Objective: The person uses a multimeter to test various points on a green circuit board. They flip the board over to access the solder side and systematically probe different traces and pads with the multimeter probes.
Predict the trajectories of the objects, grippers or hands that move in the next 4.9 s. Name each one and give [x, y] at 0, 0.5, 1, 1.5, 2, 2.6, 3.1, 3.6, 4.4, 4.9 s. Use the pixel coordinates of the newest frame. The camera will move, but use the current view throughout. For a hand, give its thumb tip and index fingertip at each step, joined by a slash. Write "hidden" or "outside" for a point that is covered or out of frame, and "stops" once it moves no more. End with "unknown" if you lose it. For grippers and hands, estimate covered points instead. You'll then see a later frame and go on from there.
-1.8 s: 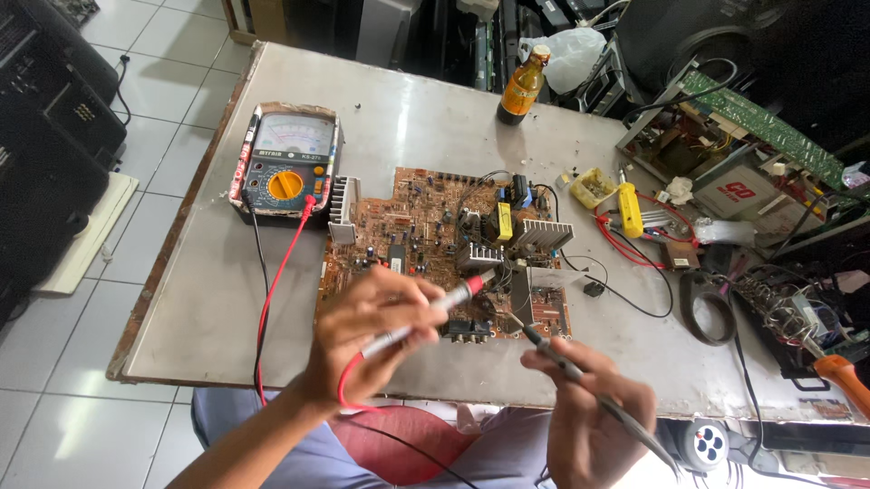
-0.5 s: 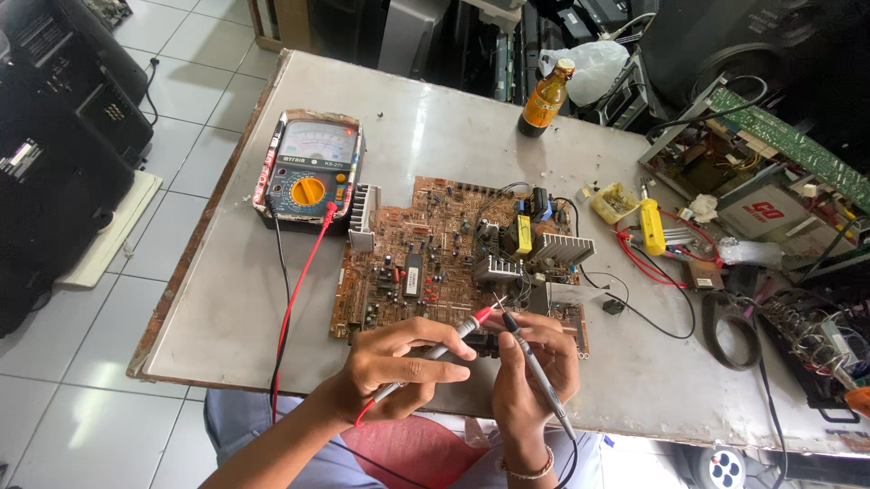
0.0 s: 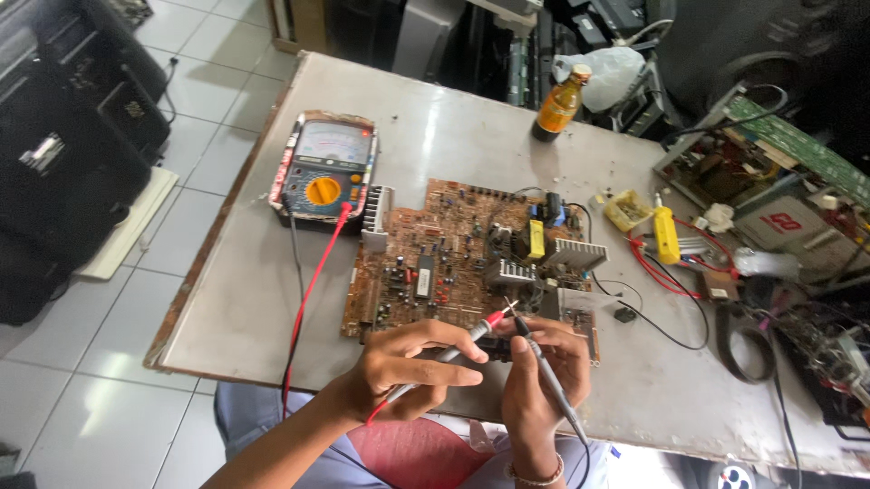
green and brown circuit board: [470, 272] [470, 272] [470, 272] [470, 272] [478, 271] [493, 311] [506, 279] [491, 189] [497, 185] [533, 161]
red multimeter probe: [449, 353] [446, 355] [481, 419] [596, 428] [559, 383] [628, 403] [733, 395] [644, 301] [638, 286] [670, 302]
black multimeter probe: [548, 372] [544, 374] [525, 437] [592, 456] [563, 403] [643, 426] [745, 423] [655, 314] [648, 299] [674, 309]
left hand: [445, 368]/[478, 382] [439, 367]/[473, 380] [490, 417]/[497, 416] [427, 349]/[433, 334] [369, 331]/[386, 302] [399, 419]/[403, 328] [396, 338]/[384, 264] [394, 123]/[381, 121] [422, 83]/[415, 81] [451, 59]/[437, 16]
right hand: [522, 338]/[536, 342] [520, 338]/[532, 334] [494, 427]/[511, 393] [594, 396]/[595, 398] [542, 340]/[555, 366] [610, 346]/[624, 383] [724, 327]/[720, 335] [623, 266]/[641, 244] [617, 249]/[615, 263] [648, 245]/[651, 266]

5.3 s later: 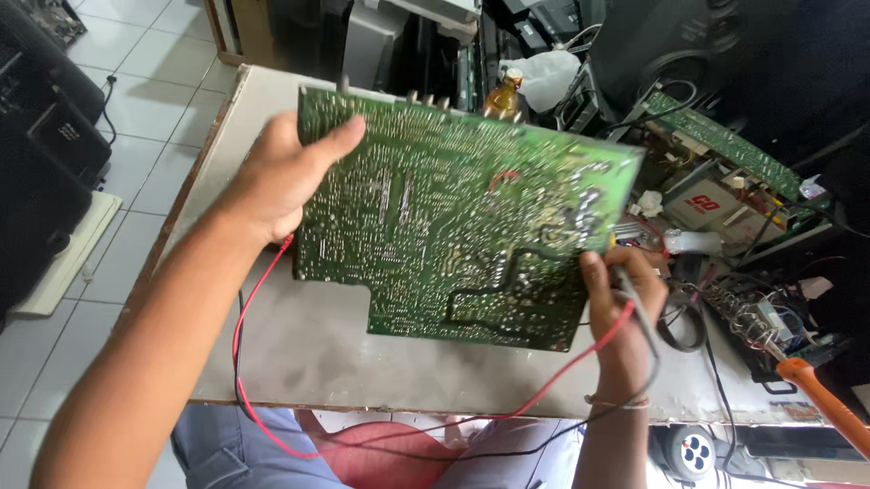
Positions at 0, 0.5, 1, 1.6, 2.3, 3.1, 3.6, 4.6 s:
green and brown circuit board: [457, 220] [434, 244] stops
red multimeter probe: [629, 303] [568, 283] [562, 286] [547, 258] [531, 220] [395, 175] [357, 176] [356, 175]
black multimeter probe: [636, 304] [583, 295] [575, 297] [560, 257] [525, 211] [595, 203] [568, 210] [553, 198]
left hand: [368, 120]/[359, 141] [370, 175]/[317, 146] [364, 190]/[341, 151] [491, 242]/[506, 202] [468, 234]/[464, 206] [420, 166]/[431, 162] [393, 160]/[397, 157] [398, 163]/[387, 163]
right hand: [586, 251]/[592, 272] [547, 262]/[556, 275] [544, 265]/[556, 277] [526, 224]/[495, 213] [472, 191]/[476, 191] [573, 170]/[569, 163] [548, 168]/[553, 164] [529, 181]/[533, 161]

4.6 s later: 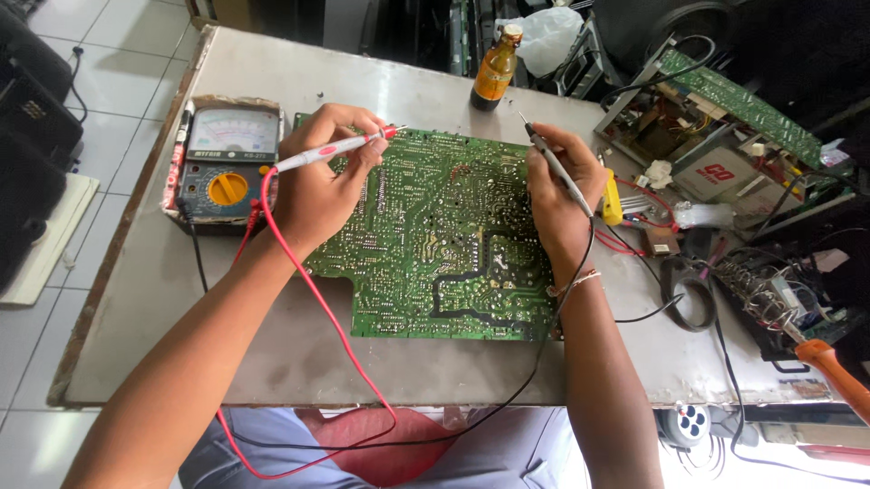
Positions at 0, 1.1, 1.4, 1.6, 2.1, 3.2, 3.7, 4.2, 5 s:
red multimeter probe: [334, 148] [328, 150] [324, 148] [324, 147] [336, 151] [434, 127] [449, 156] [442, 153] [463, 179]
left hand: [382, 133]/[369, 134] [380, 137]/[368, 134] [378, 138]/[371, 130] [377, 140]/[368, 132] [385, 142]/[375, 140] [477, 128]/[469, 132] [475, 156]/[480, 155] [472, 154]/[469, 156] [493, 180]/[492, 178]
right hand: [532, 151]/[537, 127] [522, 151]/[511, 155] [521, 149]/[510, 152] stops

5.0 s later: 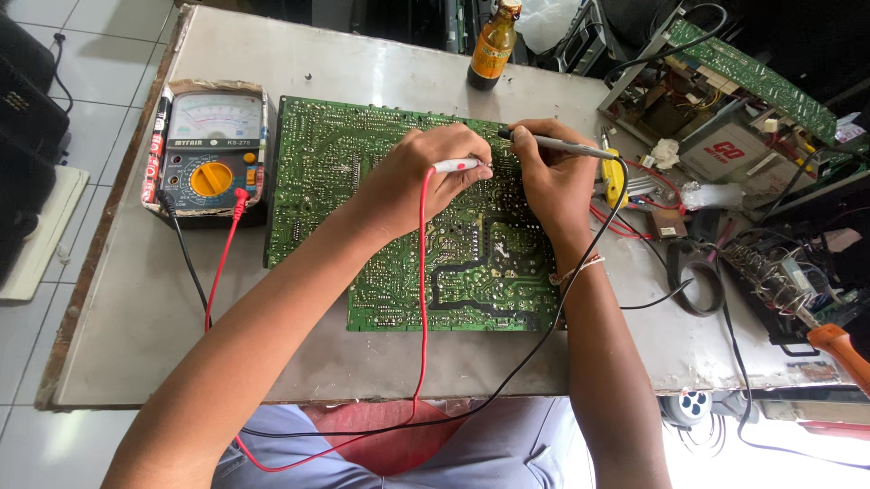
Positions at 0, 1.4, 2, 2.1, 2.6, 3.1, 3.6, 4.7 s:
red multimeter probe: [459, 164] [426, 124] [452, 116] [457, 126] [463, 131] [467, 132] stops
left hand: [492, 165]/[491, 162] [466, 134]/[454, 138] [479, 121]/[475, 125] [483, 134]/[477, 138] stops

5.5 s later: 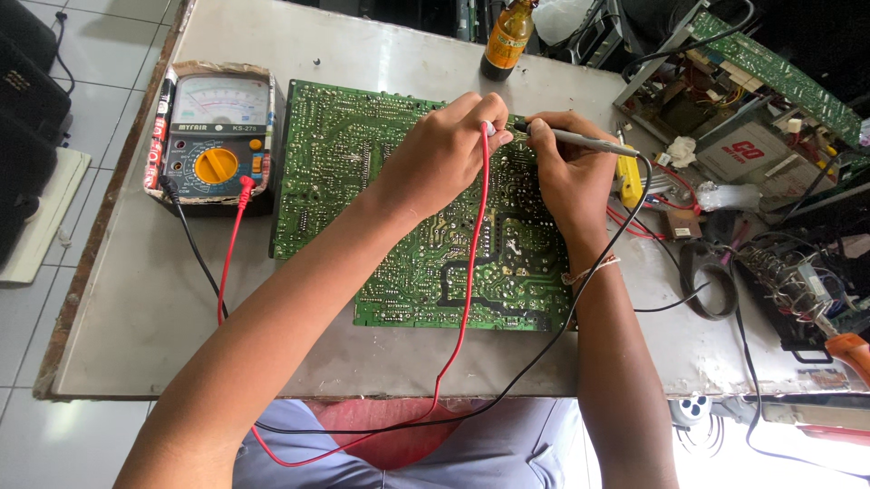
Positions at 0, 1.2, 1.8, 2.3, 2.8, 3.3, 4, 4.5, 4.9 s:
red multimeter probe: [488, 129] [491, 130] [494, 132] [478, 113] [467, 81] [473, 98] [485, 111] [482, 106] [402, 44]
black multimeter probe: [576, 140] [577, 140] [576, 139] [576, 137] [577, 138] [575, 137] [574, 138] [576, 138] [618, 154]
left hand: [504, 131]/[496, 133] [509, 131]/[501, 135] [507, 132]/[501, 135] [511, 120]/[497, 128] [501, 93]/[486, 99] [505, 109]/[485, 111] [508, 119]/[493, 113] [507, 115]/[490, 114] [446, 45]/[448, 61]
right hand: [537, 120]/[525, 119] [539, 121]/[528, 119] [538, 121]/[526, 120] [539, 122]/[528, 125] [538, 121]/[530, 126] [538, 121]/[528, 126] [537, 122]/[527, 124] [539, 121]/[528, 124] [582, 116]/[586, 117]

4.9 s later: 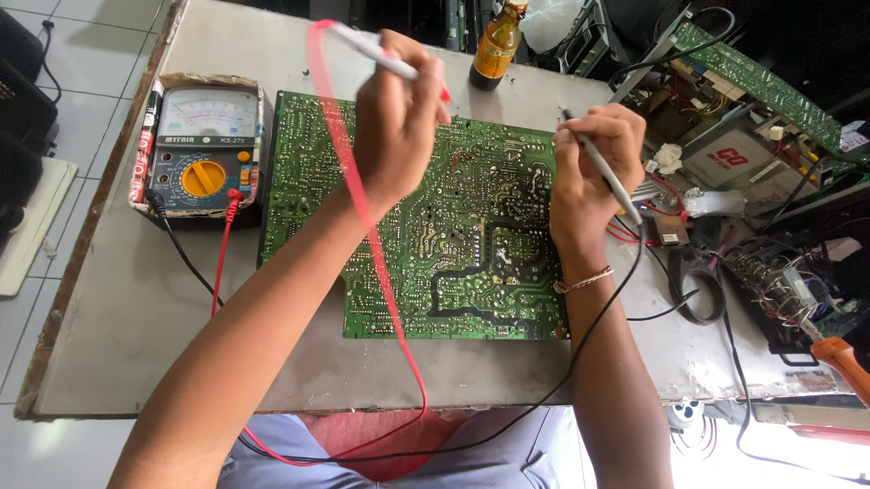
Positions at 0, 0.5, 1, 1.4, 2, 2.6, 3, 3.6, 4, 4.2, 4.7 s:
red multimeter probe: [387, 60] [413, 90] [382, 130] [370, 133] [352, 112] [270, 89] [297, 95] [395, 187] [380, 206] [380, 211] [380, 221]
black multimeter probe: [602, 166] [557, 178] [580, 154] [575, 174] [544, 197] [586, 184] [581, 186] [517, 264] stops
analog multimeter with orange dial: [203, 148] [203, 148] [203, 147] [200, 150] [204, 155] [205, 154] [205, 154] [203, 151] [214, 163] stops
left hand: [430, 61]/[433, 76] [443, 105]/[443, 101] [426, 122]/[430, 121] [416, 116]/[417, 107] [404, 133]/[413, 149] [326, 79]/[354, 87] [359, 99]/[380, 114] [430, 227]/[424, 248] [423, 232]/[417, 250] [423, 235]/[416, 254] [425, 239]/[422, 261]
right hand: [567, 128]/[571, 129] [494, 169]/[492, 164] [536, 111]/[543, 110] [554, 117]/[542, 119] [492, 168]/[500, 160] [556, 146]/[567, 139] [532, 152]/[541, 151] [449, 262]/[450, 252] [439, 256]/[461, 260] stops

